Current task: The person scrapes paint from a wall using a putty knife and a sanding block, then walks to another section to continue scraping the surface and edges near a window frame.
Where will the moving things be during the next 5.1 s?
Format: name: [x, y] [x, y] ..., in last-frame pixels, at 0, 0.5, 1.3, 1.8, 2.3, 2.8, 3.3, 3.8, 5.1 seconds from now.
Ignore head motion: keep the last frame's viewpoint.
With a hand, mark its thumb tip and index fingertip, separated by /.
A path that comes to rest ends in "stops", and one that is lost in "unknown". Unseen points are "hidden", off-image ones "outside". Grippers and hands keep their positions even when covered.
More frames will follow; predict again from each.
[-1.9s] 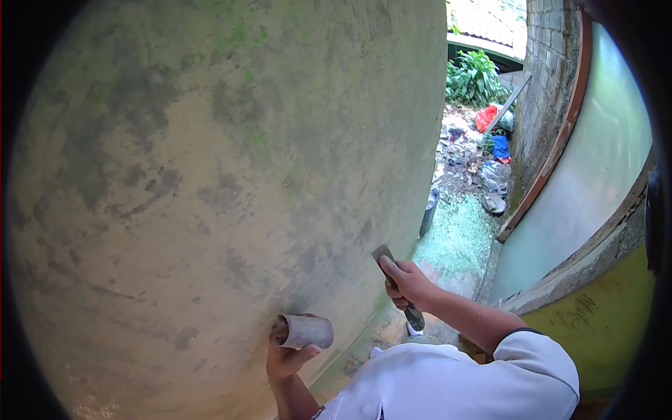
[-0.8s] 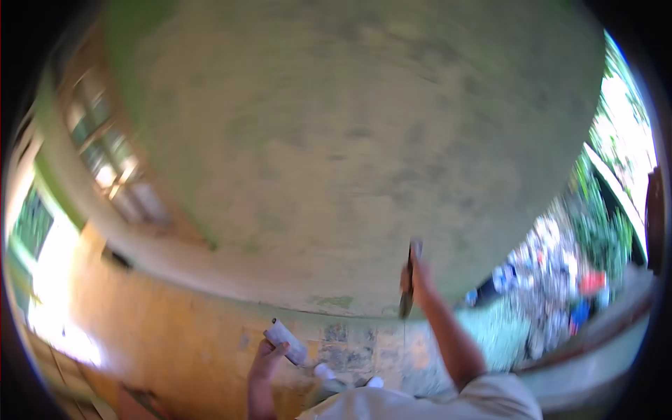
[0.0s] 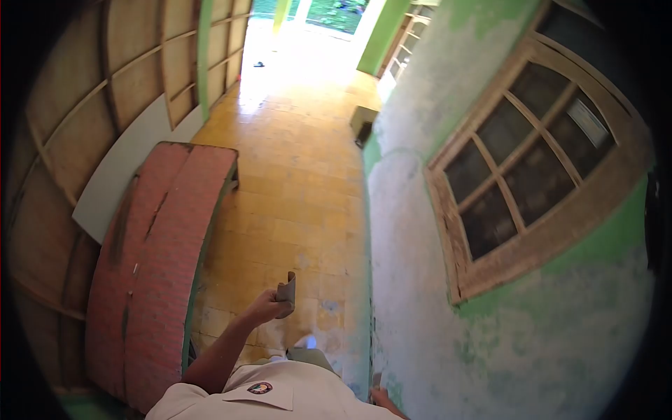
green-handled putty knife: [376, 384] [376, 288] [365, 202] [364, 166] [355, 115] [358, 113] [370, 101] [373, 93] [422, 83]
curled grey sandpaper: [287, 293] [246, 258] [265, 178] [289, 132] [284, 122] [309, 85] [318, 80] [329, 71] [427, 59]
left hand: [291, 306]/[289, 309] [253, 260]/[251, 261] [266, 174]/[266, 179] [293, 131]/[288, 133] [288, 123]/[283, 124] [311, 85]/[309, 86] [321, 80]/[317, 82] [332, 71]/[329, 73] [426, 59]/[427, 60]
right hand: [368, 390]/[370, 390] [369, 286]/[372, 288] [361, 202]/[363, 204] [361, 165]/[362, 168] [353, 113]/[355, 115] [356, 111]/[357, 114] [368, 100]/[369, 102] [372, 92]/[372, 94] [424, 84]/[422, 84]

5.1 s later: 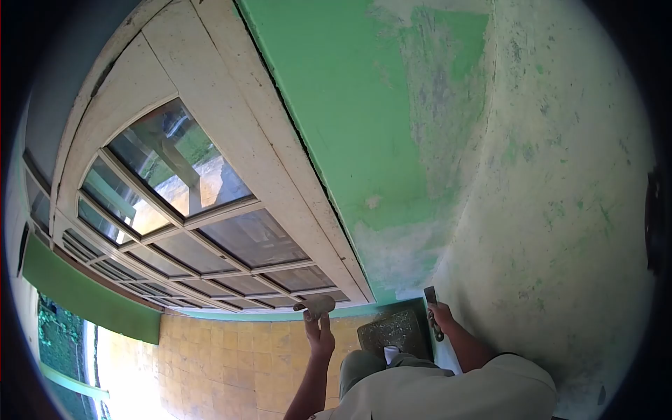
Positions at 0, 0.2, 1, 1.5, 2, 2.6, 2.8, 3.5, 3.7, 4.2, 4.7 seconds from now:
green-handled putty knife: [434, 313] [429, 299] [426, 282] [430, 247] [429, 256] [421, 284] [429, 234] [424, 281] [429, 238] stops
curled grey sandpaper: [317, 306] [300, 301] [284, 206] [294, 212] [293, 208] [299, 216] stops
left hand: [326, 314]/[322, 306] [308, 310]/[300, 299] [302, 209]/[280, 194] [315, 210]/[273, 194] [317, 205]/[272, 195] [315, 212]/[288, 189] [317, 211]/[282, 191] [319, 211]/[278, 191] [312, 211]/[280, 191] [316, 213]/[286, 188] [319, 214]/[284, 189]
right hand: [429, 305]/[429, 312] [426, 288]/[424, 297] [429, 264]/[423, 280] [432, 231]/[427, 248] [430, 239]/[426, 259] [424, 258]/[420, 277] [433, 214]/[426, 235] [429, 254]/[424, 274] [432, 219]/[428, 241] [431, 214]/[426, 235] [436, 212]/[429, 236]

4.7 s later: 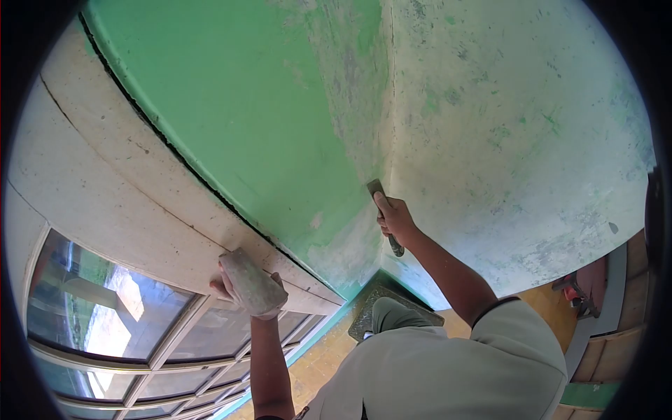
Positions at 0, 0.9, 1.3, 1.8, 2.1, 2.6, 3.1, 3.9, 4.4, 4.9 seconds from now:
green-handled putty knife: [385, 216] [382, 207] [394, 237] [393, 239] [395, 224] [395, 237] [394, 241] [393, 231] stops
curled grey sandpaper: [253, 282] [253, 283] [246, 293] [249, 258] [252, 254] [252, 256] [253, 256] [252, 257] [255, 257] [258, 258]
left hand: [272, 266]/[225, 265] [269, 281]/[228, 262] [270, 289]/[242, 283] [275, 246]/[220, 258] [277, 242]/[223, 254] [276, 245]/[221, 258] [273, 248]/[226, 255] [285, 250]/[227, 250] [277, 246]/[234, 236] [281, 249]/[243, 232]
right hand: [376, 193]/[382, 218] [373, 189]/[380, 211] [386, 228]/[392, 247] [385, 230]/[393, 245] [387, 215]/[393, 232] [388, 230]/[394, 248] [384, 232]/[391, 250] [382, 215]/[390, 231] [382, 216]/[392, 233] [378, 212]/[388, 229]

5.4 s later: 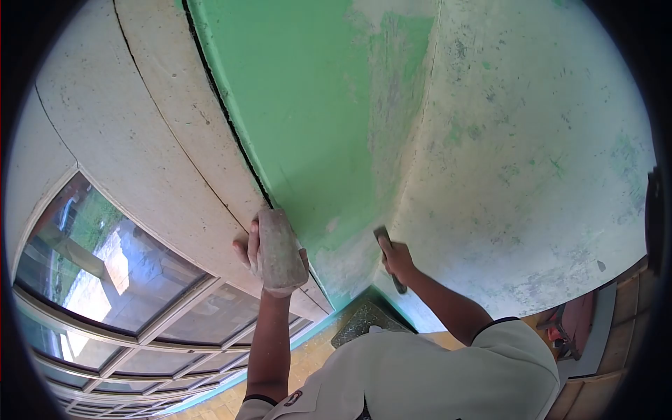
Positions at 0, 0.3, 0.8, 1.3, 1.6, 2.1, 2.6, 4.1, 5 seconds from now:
green-handled putty knife: [390, 258] [395, 251] [389, 262] [394, 269] [390, 235] [393, 245] [395, 257] [392, 263] [393, 258]
left hand: [300, 245]/[268, 222] [305, 245]/[270, 222] [306, 246]/[267, 223] [300, 250]/[278, 224] [307, 253]/[283, 228] [295, 256]/[284, 231] [300, 254]/[284, 230] [296, 261]/[285, 237] [300, 261]/[289, 239]
right hand: [378, 239]/[385, 257] [388, 230]/[393, 250] [382, 242]/[387, 260] [388, 242]/[392, 261] [386, 213]/[390, 234] [387, 220]/[391, 241] [388, 230]/[394, 251] [384, 237]/[387, 258] [384, 230]/[390, 252]

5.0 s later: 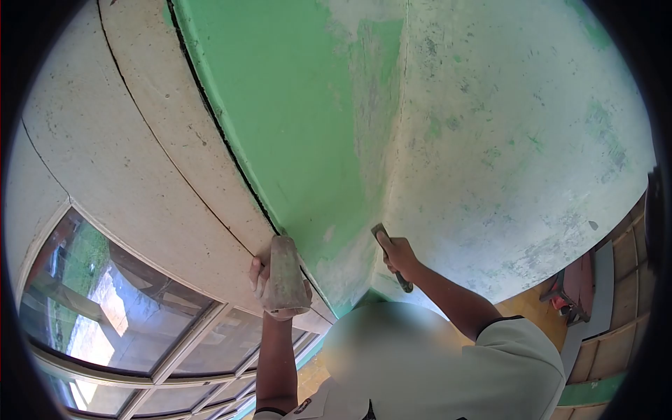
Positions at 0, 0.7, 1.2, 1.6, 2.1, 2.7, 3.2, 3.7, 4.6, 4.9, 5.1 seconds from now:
green-handled putty knife: [392, 256] [385, 229] [383, 227] [381, 228] [380, 221] [390, 229] [390, 225] [392, 223] [385, 220] [390, 233] [389, 225]
curled grey sandpaper: [285, 274] [286, 275] [287, 275] [287, 275] [286, 275] [288, 274] [287, 275] [289, 275] [299, 270] stops
right hand: [379, 231]/[388, 252] [371, 204]/[382, 226] [371, 200]/[379, 223] [370, 201]/[380, 224] [369, 195]/[377, 220] [378, 204]/[389, 227] [377, 201]/[388, 225] [379, 198]/[387, 224] [373, 191]/[383, 217] [373, 207]/[386, 230] [372, 196]/[383, 223]

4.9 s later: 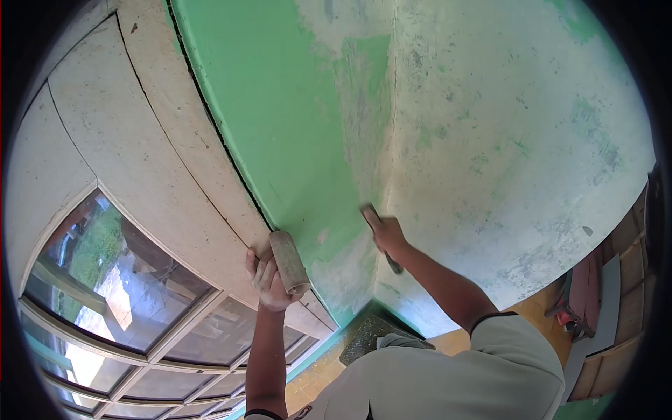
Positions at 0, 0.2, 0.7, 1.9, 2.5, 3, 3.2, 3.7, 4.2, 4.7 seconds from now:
green-handled putty knife: [381, 237] [378, 229] [378, 322] [415, 262] [440, 167] [411, 150] [426, 153] [408, 148] [412, 154] [410, 156]
curled grey sandpaper: [290, 264] [287, 264] [318, 300] [331, 304] [283, 263] [293, 257] [296, 256] stops
left hand: [300, 273]/[287, 256] [298, 268]/[285, 255] [343, 314]/[324, 299] [334, 305]/[337, 301] [302, 253]/[274, 241] [304, 249]/[279, 240] [305, 246]/[280, 239] unknown
right hand: [366, 212]/[378, 235] [363, 201]/[373, 227] [380, 331]/[378, 329] [405, 262]/[413, 260] [484, 170]/[454, 166] [442, 150]/[419, 152] [462, 159]/[439, 156] [432, 147]/[416, 151] [435, 156]/[420, 157] [445, 159]/[426, 159]

